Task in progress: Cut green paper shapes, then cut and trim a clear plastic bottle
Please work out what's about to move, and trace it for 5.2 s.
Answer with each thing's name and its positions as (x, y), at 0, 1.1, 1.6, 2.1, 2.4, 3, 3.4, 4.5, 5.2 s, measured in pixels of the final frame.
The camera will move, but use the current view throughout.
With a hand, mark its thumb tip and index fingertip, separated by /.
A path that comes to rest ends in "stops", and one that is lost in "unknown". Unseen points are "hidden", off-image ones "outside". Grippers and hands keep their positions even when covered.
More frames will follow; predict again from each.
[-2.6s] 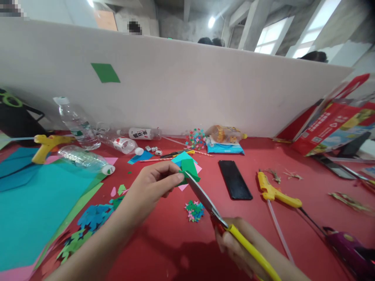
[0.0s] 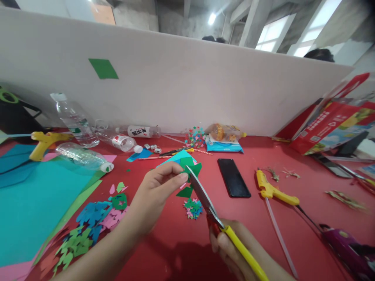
yellow and red scissors: (220, 225) (235, 199) (244, 188) (235, 196) (234, 192) (235, 187) (234, 188) (230, 196) (227, 195)
small green paper cutout piece: (190, 178) (206, 205) (220, 200) (212, 211) (151, 209) (134, 205) stops
green paper sheet: hidden (187, 168) (187, 168) (187, 168) (187, 168) (187, 168) (187, 168) (187, 168) (174, 151)
stack of small blue and pink papers: (179, 158) (179, 158) (179, 158) (179, 158) (179, 158) (179, 158) (179, 158) (179, 158) (188, 162)
left hand: (186, 174)/(185, 179) (211, 199)/(202, 206) (199, 201)/(194, 209) (214, 202)/(210, 204) (161, 198)/(158, 194) (179, 202)/(184, 191) (156, 196)/(161, 187) (184, 186)/(182, 171) (175, 150)/(172, 150)
right hand: (220, 231)/(224, 251) (218, 202)/(230, 226) (227, 192)/(236, 206) (219, 200)/(226, 213) (219, 195)/(226, 205) (219, 185)/(216, 190) (219, 186)/(219, 199) (217, 198)/(220, 206) (216, 196)/(220, 206)

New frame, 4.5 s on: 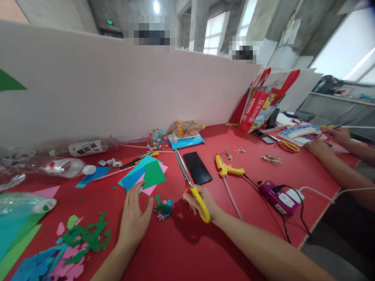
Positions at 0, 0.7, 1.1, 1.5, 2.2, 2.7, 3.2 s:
green paper sheet: (153, 174) (135, 163) (146, 179) (150, 181) (149, 178) (139, 177) (139, 177)
stack of small blue and pink papers: (141, 176) (146, 176) (150, 172) (152, 169) (156, 171) (153, 172) (153, 172)
left hand: (150, 195)/(146, 181) (135, 162)/(131, 163) (136, 169)/(133, 168) (152, 191)/(145, 172) (150, 183)/(149, 164) (133, 193)/(131, 192) (108, 199)/(119, 196)

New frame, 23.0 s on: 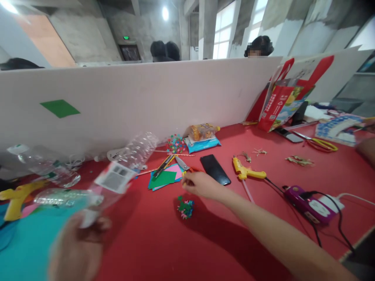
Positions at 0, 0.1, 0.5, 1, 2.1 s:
yellow and red scissors: (186, 169) (186, 169) (186, 169) (186, 169) (169, 178)
clear bottle with red and white label: hidden hidden (100, 193) (116, 192) (126, 193)
yellow and black utility knife: (164, 165) (164, 165) (155, 168) (172, 156) hidden
right hand: (183, 186)/(181, 187) (172, 175)/(171, 171) (160, 169)/(158, 165) (179, 152)/(177, 148) (178, 180)/(178, 173)

